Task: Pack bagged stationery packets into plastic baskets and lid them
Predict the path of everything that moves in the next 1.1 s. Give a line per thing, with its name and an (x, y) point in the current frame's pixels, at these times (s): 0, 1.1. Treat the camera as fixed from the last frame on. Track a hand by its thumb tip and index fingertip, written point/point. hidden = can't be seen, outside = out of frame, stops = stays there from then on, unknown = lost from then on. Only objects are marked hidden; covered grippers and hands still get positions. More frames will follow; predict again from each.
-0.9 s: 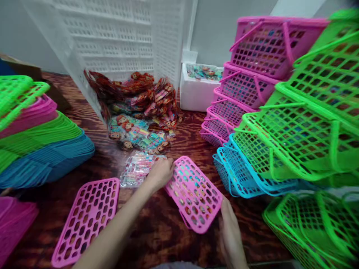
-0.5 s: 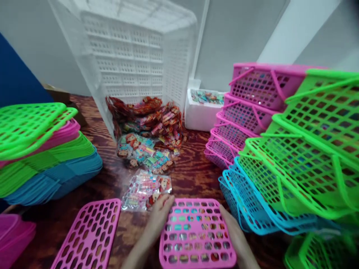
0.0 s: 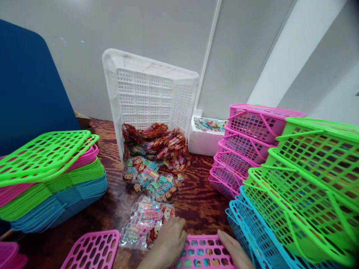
filled pink basket with lid: (203, 256) outside
left hand: (184, 229)/(187, 238) (185, 237)/(184, 246)

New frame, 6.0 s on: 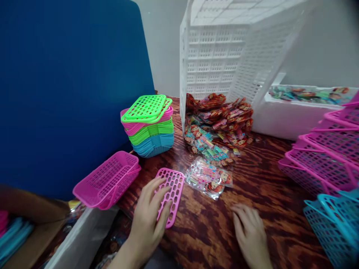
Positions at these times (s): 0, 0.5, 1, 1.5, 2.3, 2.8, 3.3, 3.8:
pink perforated lid: (168, 194) (170, 195) (139, 189) stops
empty pink basket: (106, 178) (106, 178) (106, 184) (175, 204) (204, 232) (214, 248) (235, 262) (238, 262)
empty pink basket: (116, 188) (116, 188) (119, 192) (178, 210) (203, 235) (209, 248) (228, 263) (228, 264)
bundle of stationery packets: (208, 179) (208, 178) (225, 188) stops
right hand: (234, 215)/(229, 209) (220, 186)/(220, 175) (168, 204)/(171, 188) (215, 190)/(204, 198) (233, 230)/(226, 222) (248, 244)/(246, 215) (285, 267)/(269, 237) outside/(268, 252)

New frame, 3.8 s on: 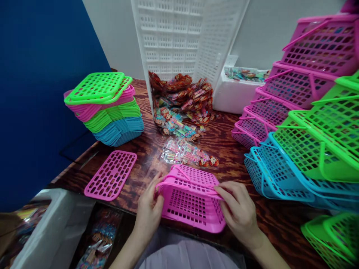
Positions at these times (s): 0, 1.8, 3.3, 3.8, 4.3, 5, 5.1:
empty pink basket: (192, 199) (141, 178) hidden (64, 166) stops
empty pink basket: (192, 207) (230, 156) stops
bundle of stationery packets: (188, 155) (188, 155) (178, 156) (178, 158) (184, 174) stops
right hand: (223, 197)/(213, 188) (160, 186)/(158, 165) (189, 163)/(187, 144) (183, 164)/(184, 158) (186, 178)/(185, 175) (198, 183)/(188, 179) (196, 182)/(190, 178)

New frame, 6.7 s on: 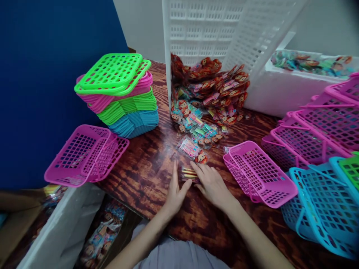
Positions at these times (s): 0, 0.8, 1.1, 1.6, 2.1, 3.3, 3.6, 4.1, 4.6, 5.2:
bundle of stationery packets: (191, 174) (194, 177) (193, 178) (192, 177) (193, 175) (198, 175) (192, 184) (198, 193) (196, 205) (192, 206)
pink stationery packet: (193, 150) (193, 150) (193, 150) (193, 150) (193, 150) (193, 150) (193, 150) (190, 147) (193, 176) (194, 189)
left hand: (187, 179)/(174, 161) (190, 173)/(188, 161) (192, 170)/(191, 163) (191, 166)/(191, 165) (192, 169)/(193, 168) (186, 169)/(187, 168) (190, 178)/(190, 180) (184, 194)/(189, 193) (183, 205)/(187, 206) (179, 205)/(185, 202)
right hand: (198, 182)/(191, 162) (197, 184)/(194, 162) (198, 184)/(194, 161) (199, 183)/(196, 174) (198, 179)/(196, 177) (212, 179)/(210, 185) (197, 188)/(196, 189) (195, 157)/(197, 150) (204, 182)/(199, 173) (204, 196)/(195, 190)

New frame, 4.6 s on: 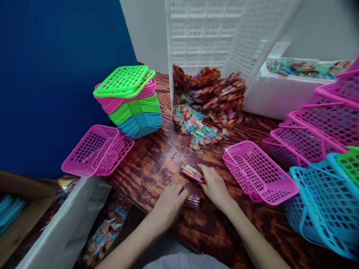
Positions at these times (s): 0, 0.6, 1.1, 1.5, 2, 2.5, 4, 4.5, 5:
bundle of stationery packets: (194, 200) (190, 200) (197, 204) (199, 198) (188, 185) (186, 176) hidden hidden hidden
pink stationery packet: (193, 173) (193, 185) hidden hidden hidden hidden hidden hidden hidden
cartoon stationery packet: hidden hidden (190, 123) (189, 119) (189, 136) hidden hidden hidden hidden
bunch of pastel stationery packets: hidden hidden hidden hidden hidden hidden (198, 94) (195, 93) (184, 149)
left hand: (181, 200)/(186, 201) (178, 199)/(184, 197) (185, 195)/(191, 195) (187, 195)/(193, 187) (173, 189)/(182, 177) (181, 186)/(183, 175) unknown
right hand: (204, 179)/(198, 171) (203, 192)/(194, 187) (201, 174)/(196, 171) (191, 128)/(188, 127) (188, 135)/(193, 136) unknown

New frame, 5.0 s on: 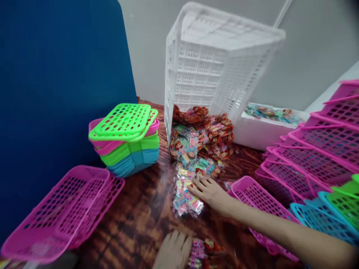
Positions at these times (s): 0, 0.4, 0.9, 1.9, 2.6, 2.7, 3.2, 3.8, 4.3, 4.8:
bundle of stationery packets: hidden (202, 268) outside outside outside outside outside outside outside outside
bunch of pastel stationery packets: (188, 191) (189, 198) (193, 199) stops
yellow and blue stationery packet: hidden hidden (217, 256) (216, 250) (203, 254) (203, 256) (207, 260) outside (210, 253) (228, 253)
right hand: (206, 197)/(189, 185) (200, 202)/(194, 181) (208, 243)/(203, 237) (228, 265)/(222, 242) (215, 266)/(203, 235) (217, 267)/(206, 248) (229, 262)/(209, 256) outside/(198, 259) (216, 262)/(205, 242) (223, 250)/(221, 233)

